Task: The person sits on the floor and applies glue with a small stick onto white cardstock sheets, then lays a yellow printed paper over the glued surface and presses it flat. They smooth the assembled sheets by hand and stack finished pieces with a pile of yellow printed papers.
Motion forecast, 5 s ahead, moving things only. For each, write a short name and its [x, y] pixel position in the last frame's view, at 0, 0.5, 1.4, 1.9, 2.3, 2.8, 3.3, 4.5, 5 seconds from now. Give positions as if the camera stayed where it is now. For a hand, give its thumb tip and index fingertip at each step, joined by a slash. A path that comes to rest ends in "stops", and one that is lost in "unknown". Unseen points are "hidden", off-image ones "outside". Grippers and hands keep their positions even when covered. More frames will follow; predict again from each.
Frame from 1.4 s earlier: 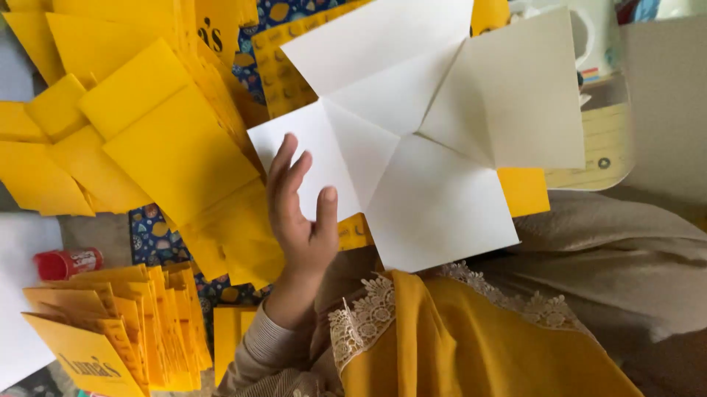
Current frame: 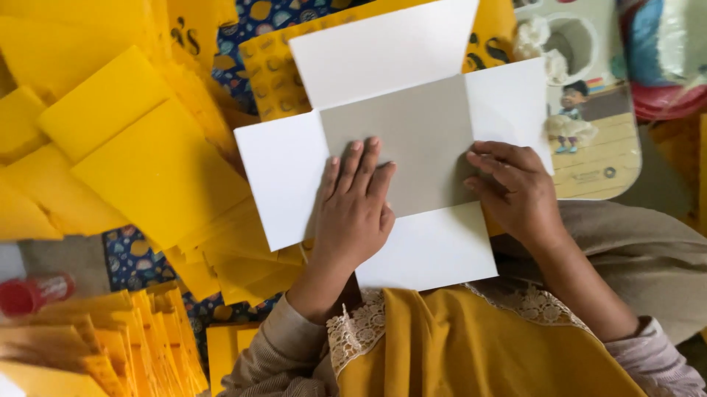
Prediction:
small glue applicator stick: hidden hidden hidden hidden hidden [689, 93] [689, 93] outside outside
left hand: [383, 202]/[391, 163] [371, 188]/[379, 144] [369, 187]/[381, 149] [368, 183]/[384, 147] [377, 183]/[390, 149] [412, 191]/[409, 151] [439, 193]/[408, 149] [437, 195]/[406, 155] [436, 197]/[407, 155]
right hand: [467, 178]/[470, 155] [473, 177]/[470, 153] [470, 179]/[470, 155] [473, 177]/[471, 155] [468, 175]/[469, 149] [470, 174]/[469, 148] [604, 147]/[606, 144] outside outside

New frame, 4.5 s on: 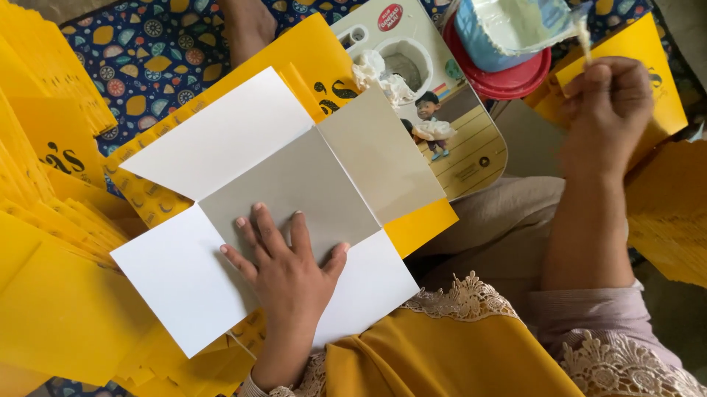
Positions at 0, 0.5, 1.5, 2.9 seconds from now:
small glue applicator stick: [585, 46] [565, 45] [530, 43] [334, 192]
left hand: [341, 243]/[297, 218] [341, 245]/[298, 218] [340, 244]/[295, 217] [284, 244]/[292, 213]
right hand: [597, 65]/[596, 69] [594, 32]/[587, 39] [564, 34]/[565, 30] [356, 170]/[372, 174]

